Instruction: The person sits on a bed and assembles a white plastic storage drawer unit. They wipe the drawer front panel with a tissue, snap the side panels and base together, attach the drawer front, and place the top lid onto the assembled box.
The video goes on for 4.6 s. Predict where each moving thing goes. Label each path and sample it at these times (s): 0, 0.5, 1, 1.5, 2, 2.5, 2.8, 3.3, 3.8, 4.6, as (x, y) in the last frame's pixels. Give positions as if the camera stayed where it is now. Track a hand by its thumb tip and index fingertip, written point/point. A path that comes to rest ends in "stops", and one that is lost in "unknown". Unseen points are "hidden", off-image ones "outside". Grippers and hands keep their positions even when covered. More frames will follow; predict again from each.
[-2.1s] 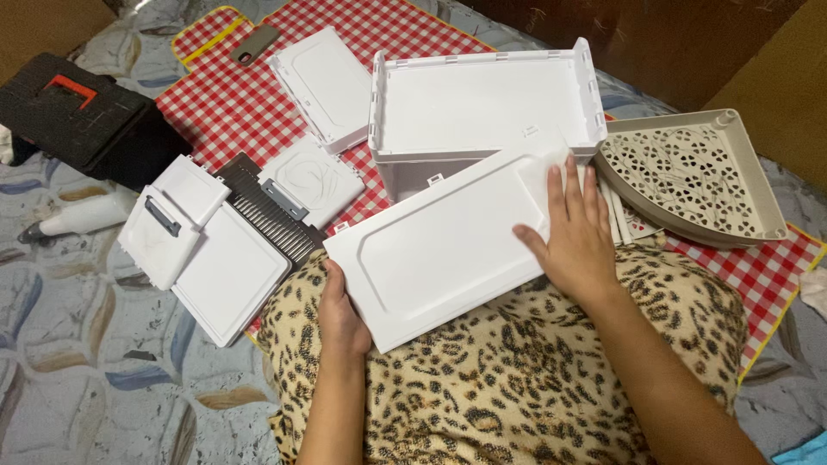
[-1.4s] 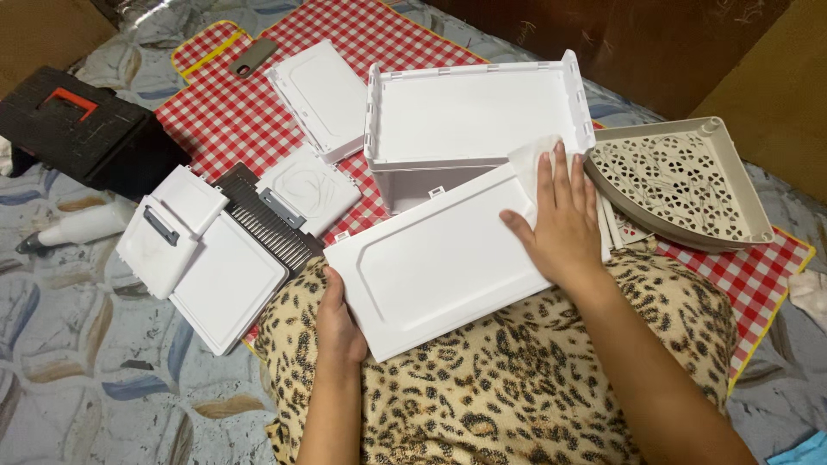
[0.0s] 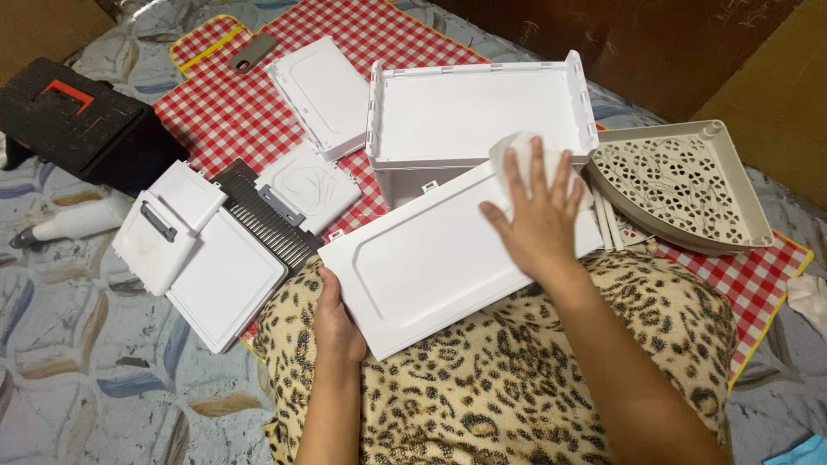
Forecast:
long white plastic panel: (455, 252) (458, 249) (460, 245) (457, 230) (441, 216) (447, 230) (450, 236) (455, 255) (464, 257) (465, 246)
white tissue: (536, 171) (473, 210) (411, 246) (398, 274) (432, 274) (526, 222) (545, 203) (537, 171) (491, 204) (391, 261)
right hand: (483, 199)/(511, 149) (414, 248)/(422, 198) (352, 300)/(356, 241) (351, 354)/(340, 297) (402, 353)/(386, 295) (479, 272)/(482, 221) (513, 236)/(531, 185) (502, 209)/(534, 155) (431, 242)/(447, 187) (344, 330)/(347, 263)

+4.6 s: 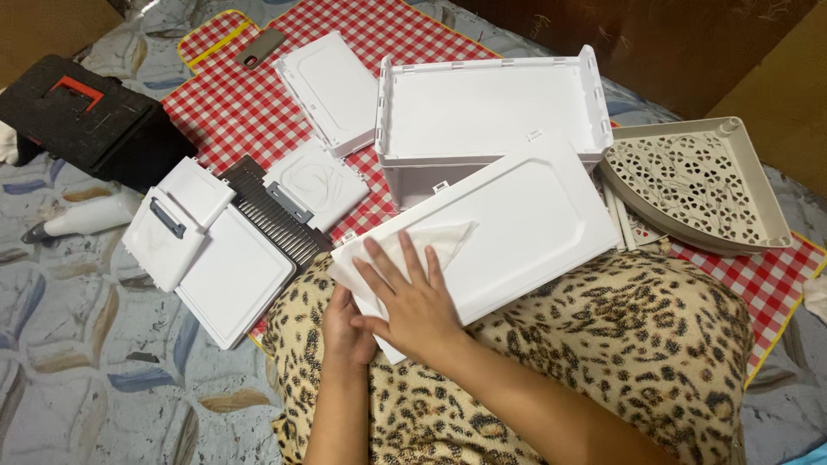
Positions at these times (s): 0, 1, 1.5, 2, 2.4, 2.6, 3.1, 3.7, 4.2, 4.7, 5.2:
long white plastic panel: (474, 244) (487, 195) (423, 182) (473, 173) (425, 169) (456, 212) (459, 228) (471, 237) (461, 236) (458, 233) (454, 230)
white tissue: (401, 258) (459, 243) (411, 160) (540, 156) (523, 186) (536, 163) (407, 247) (468, 219) (520, 188) (510, 179) (409, 224)
left hand: (339, 274)/(364, 260) (349, 284)/(356, 244) (355, 288)/(368, 267) (398, 292)/(405, 278) (357, 271)/(367, 253) (352, 272)/(367, 254) (343, 272)/(355, 263) (343, 272)/(373, 264) (340, 273)/(366, 265) (339, 270)/(365, 263) (333, 270)/(360, 260)
right hand: (353, 327)/(357, 259) (442, 260)/(440, 236) (436, 191)/(417, 152) (549, 163)/(544, 147) (536, 187)/(538, 167) (501, 182)/(519, 141) (365, 298)/(375, 235) (413, 253)/(428, 197) (487, 208)/(505, 164) (474, 205)/(494, 162) (381, 270)/(391, 211)

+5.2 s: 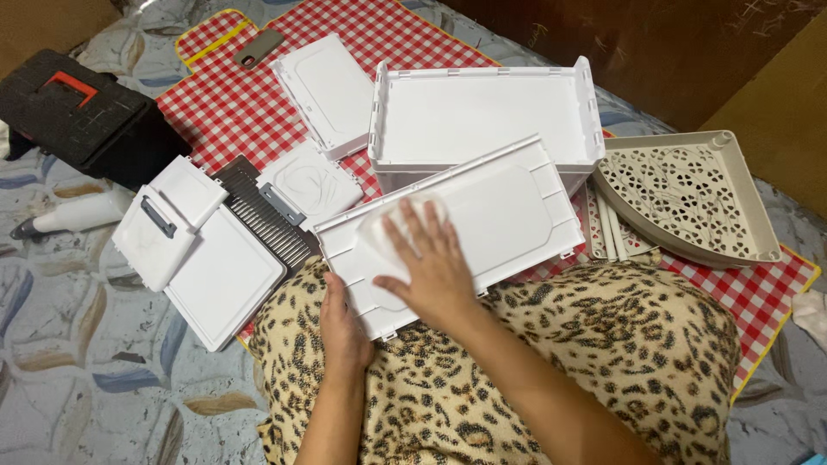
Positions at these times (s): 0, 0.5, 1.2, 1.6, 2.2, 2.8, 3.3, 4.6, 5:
long white plastic panel: (448, 236) (450, 226) (439, 216) (441, 214) (446, 209) (444, 218) (443, 214) (456, 229) (461, 235)
white tissue: (403, 230) (354, 260) (368, 297) (376, 319) (430, 293) (542, 223) (531, 213) (446, 223) (522, 189)
right hand: (373, 276)/(385, 216) (342, 314)/(344, 271) (364, 347)/(369, 317) (377, 371)/(384, 330) (423, 324)/(435, 300) (536, 238)/(543, 230) (507, 247)/(520, 207) (415, 274)/(424, 219) (482, 220)/(511, 172)

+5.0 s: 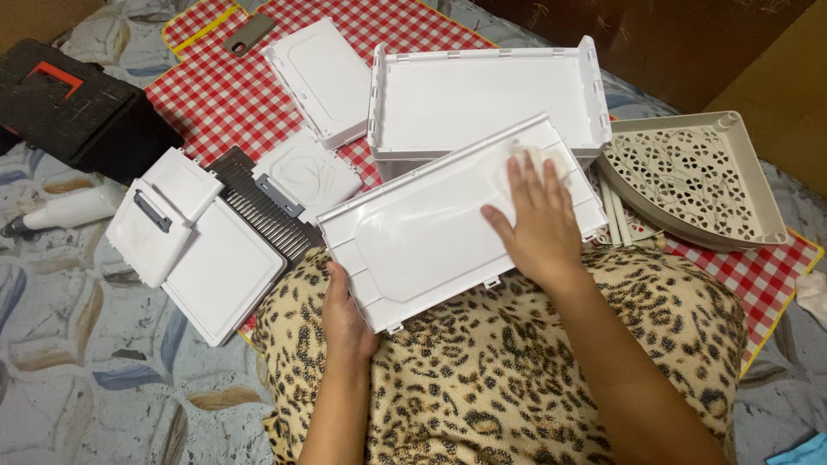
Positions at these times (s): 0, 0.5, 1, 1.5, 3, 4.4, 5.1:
long white plastic panel: (461, 222) (464, 220) (458, 212) (466, 209) (462, 229) (432, 211) (438, 209)
white tissue: (523, 173) (441, 200) (362, 255) (369, 256) (536, 155) (543, 178) (505, 193)
right hand: (483, 206)/(511, 157) (387, 257)/(418, 189) (351, 316)/(349, 267) (352, 329)/(351, 259) (494, 184)/(531, 142) (496, 213)/(541, 181) (447, 232)/(502, 184)

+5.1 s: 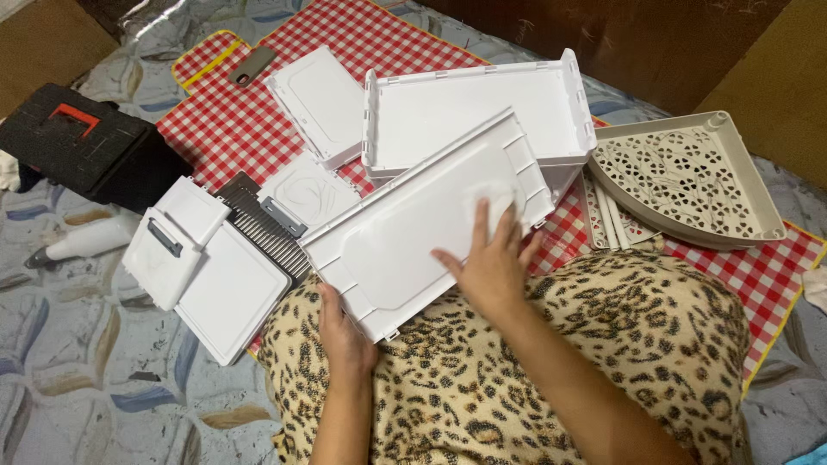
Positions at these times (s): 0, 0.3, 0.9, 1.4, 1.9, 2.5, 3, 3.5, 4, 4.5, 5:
long white plastic panel: (428, 225) (425, 226) (393, 205) (369, 192) (411, 180) (503, 156) (516, 112) (483, 140) (460, 160) (460, 143) (451, 140)
white tissue: (491, 207) (521, 185) (489, 189) (511, 180) stops
white plastic storage box frame: (477, 128) (477, 128) (477, 128) (477, 128) (477, 128) (477, 128) (483, 136) (467, 154) (458, 176) stops
left hand: (325, 283)/(343, 273) (324, 284)/(345, 271) (306, 293)/(331, 272) (292, 299)/(317, 270) (309, 288)/(334, 260) (374, 195)/(392, 185) (413, 169)/(418, 175) (410, 182)/(422, 184) (400, 219)/(413, 222) (393, 175)/(405, 179) (393, 166)/(406, 171)
right hand: (436, 246)/(486, 198) (480, 219)/(520, 178) (501, 212)/(500, 190) (527, 164)/(535, 140) (575, 150)/(550, 148) (658, 88)/(555, 97) (589, 137)/(572, 118) (545, 155)/(529, 136) (512, 178)/(493, 170) (517, 181)/(508, 179) (554, 138)/(558, 117)

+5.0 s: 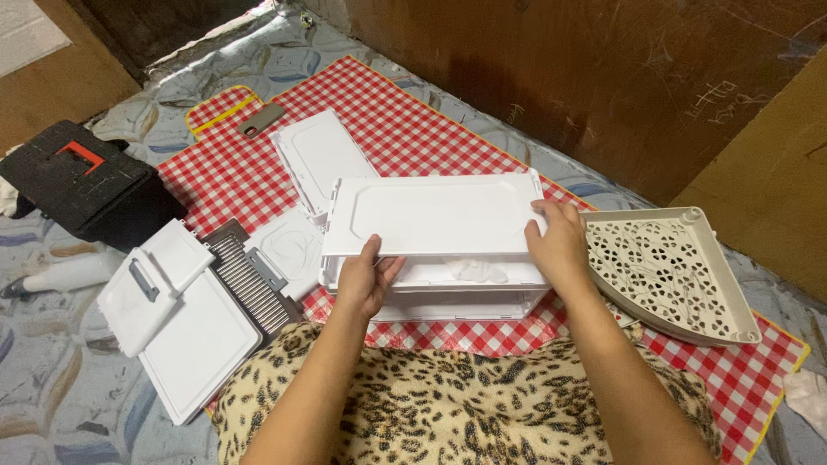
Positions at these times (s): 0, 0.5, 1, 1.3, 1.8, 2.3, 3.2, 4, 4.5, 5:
long white plastic panel: (433, 217) (431, 223) (435, 223) (436, 225) (434, 225) (437, 225) (436, 227) (256, 240) (243, 271) (261, 280)
left hand: (374, 237)/(388, 241) (375, 243)/(388, 251) (375, 246)/(388, 255) (376, 247)/(387, 253) (376, 244)/(389, 251) (373, 245)/(387, 255) (365, 255)/(387, 267) (232, 298)/(257, 283) (241, 306)/(264, 293) (258, 303)/(274, 294)
right hand: (532, 225)/(537, 205) (504, 208)/(519, 180) (513, 199)/(515, 177) (514, 200)/(516, 180) (515, 207)/(519, 186) (510, 207)/(521, 182) (523, 199)/(524, 184) (536, 212)/(525, 192) (536, 214)/(523, 199) (565, 233)/(562, 222)

